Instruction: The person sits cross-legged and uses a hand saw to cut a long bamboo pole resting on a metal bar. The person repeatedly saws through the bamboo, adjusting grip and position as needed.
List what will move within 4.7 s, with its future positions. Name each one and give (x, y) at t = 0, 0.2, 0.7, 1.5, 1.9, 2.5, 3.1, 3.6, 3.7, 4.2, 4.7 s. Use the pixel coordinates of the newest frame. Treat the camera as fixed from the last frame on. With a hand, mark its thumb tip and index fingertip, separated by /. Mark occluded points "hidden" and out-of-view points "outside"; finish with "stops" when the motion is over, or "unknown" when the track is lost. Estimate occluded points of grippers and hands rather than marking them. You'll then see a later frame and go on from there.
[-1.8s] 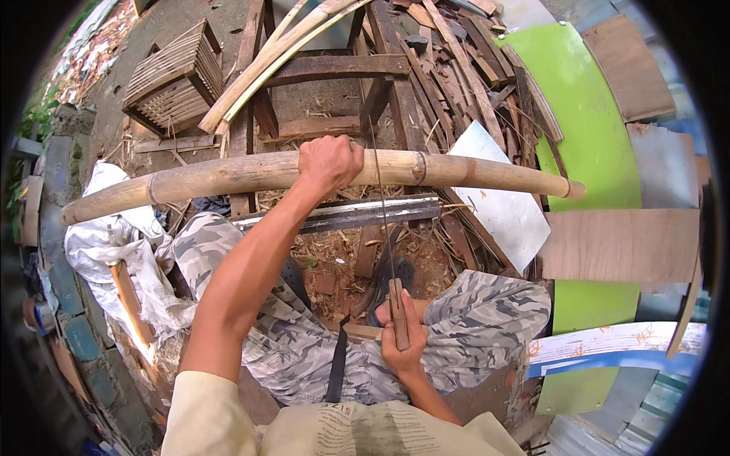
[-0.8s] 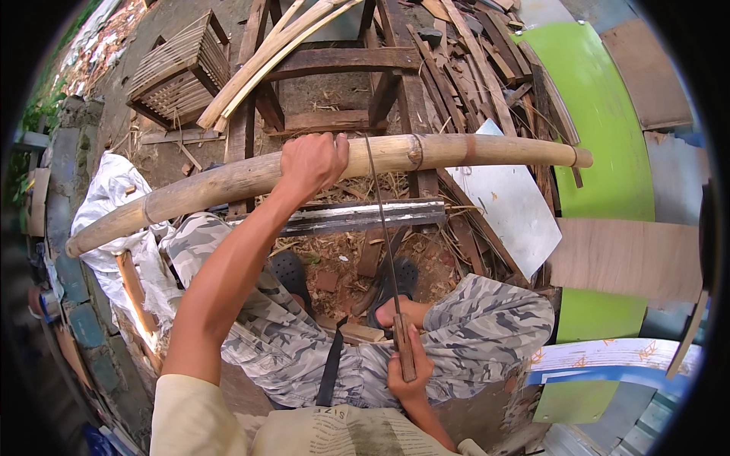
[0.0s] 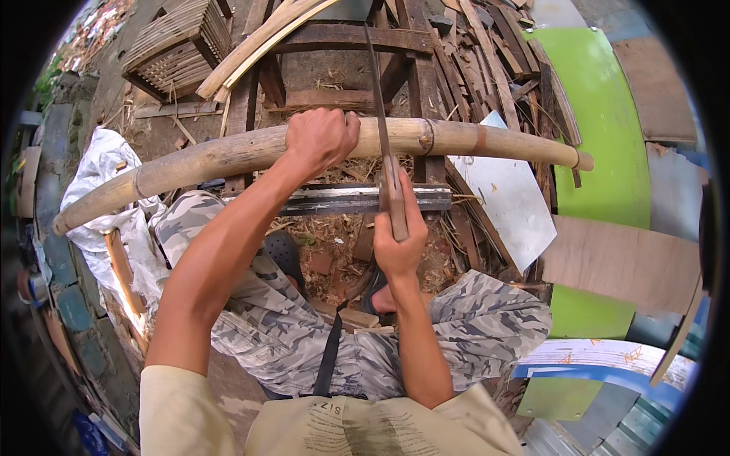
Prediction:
hand saw with wooden handle: (383, 135) (398, 259) (393, 242) (386, 215) (386, 142) (389, 240) (396, 250) (390, 213) (392, 231) (398, 214) (394, 224)
long thick bamboo pole: (321, 139) (313, 142) (323, 139) (319, 139) (320, 140) (320, 141) (325, 143) (340, 131) (344, 132) (347, 130) (353, 135)
left hand: (353, 114)/(330, 133) (351, 117)/(328, 136) (345, 116)/(324, 135) (348, 111)/(327, 130) (354, 117)/(334, 136) (351, 117)/(331, 136) (349, 120)/(331, 138) (345, 110)/(322, 125) (350, 111)/(327, 123) (363, 155)/(355, 108) (342, 164)/(341, 115)
right hand: (387, 226)/(404, 185) (406, 341)/(419, 304) (405, 338)/(416, 300) (393, 313)/(409, 274) (388, 229)/(406, 184) (392, 331)/(409, 295) (398, 343)/(415, 307) (394, 292)/(410, 246) (398, 327)/(416, 290) (388, 301)/(407, 269) (381, 308)/(404, 273)

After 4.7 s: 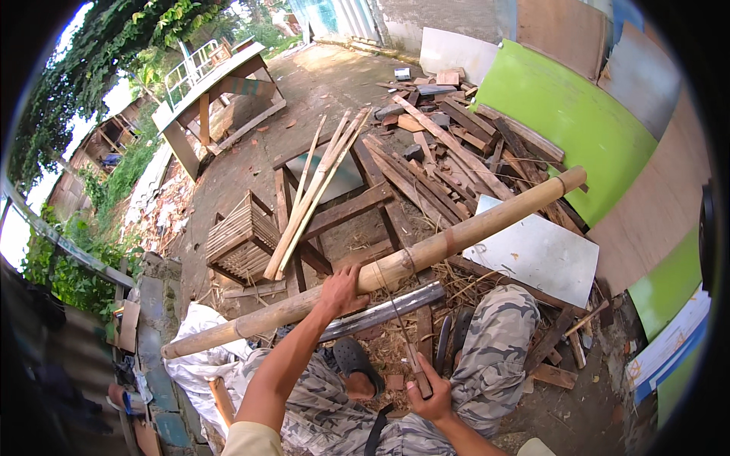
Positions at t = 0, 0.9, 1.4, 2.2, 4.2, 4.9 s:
hand saw with wooden handle: (399, 321) (396, 325) (396, 318) (375, 273) (377, 285) (389, 307)
long thick bamboo pole: (370, 277) (349, 284) (346, 287) (346, 287) (363, 282) (361, 281)
right hand: (411, 383)/(422, 353) (415, 392)/(425, 364) (420, 382)/(423, 351) (397, 321)/(398, 292) (394, 338)/(396, 307) (410, 367)/(412, 335)

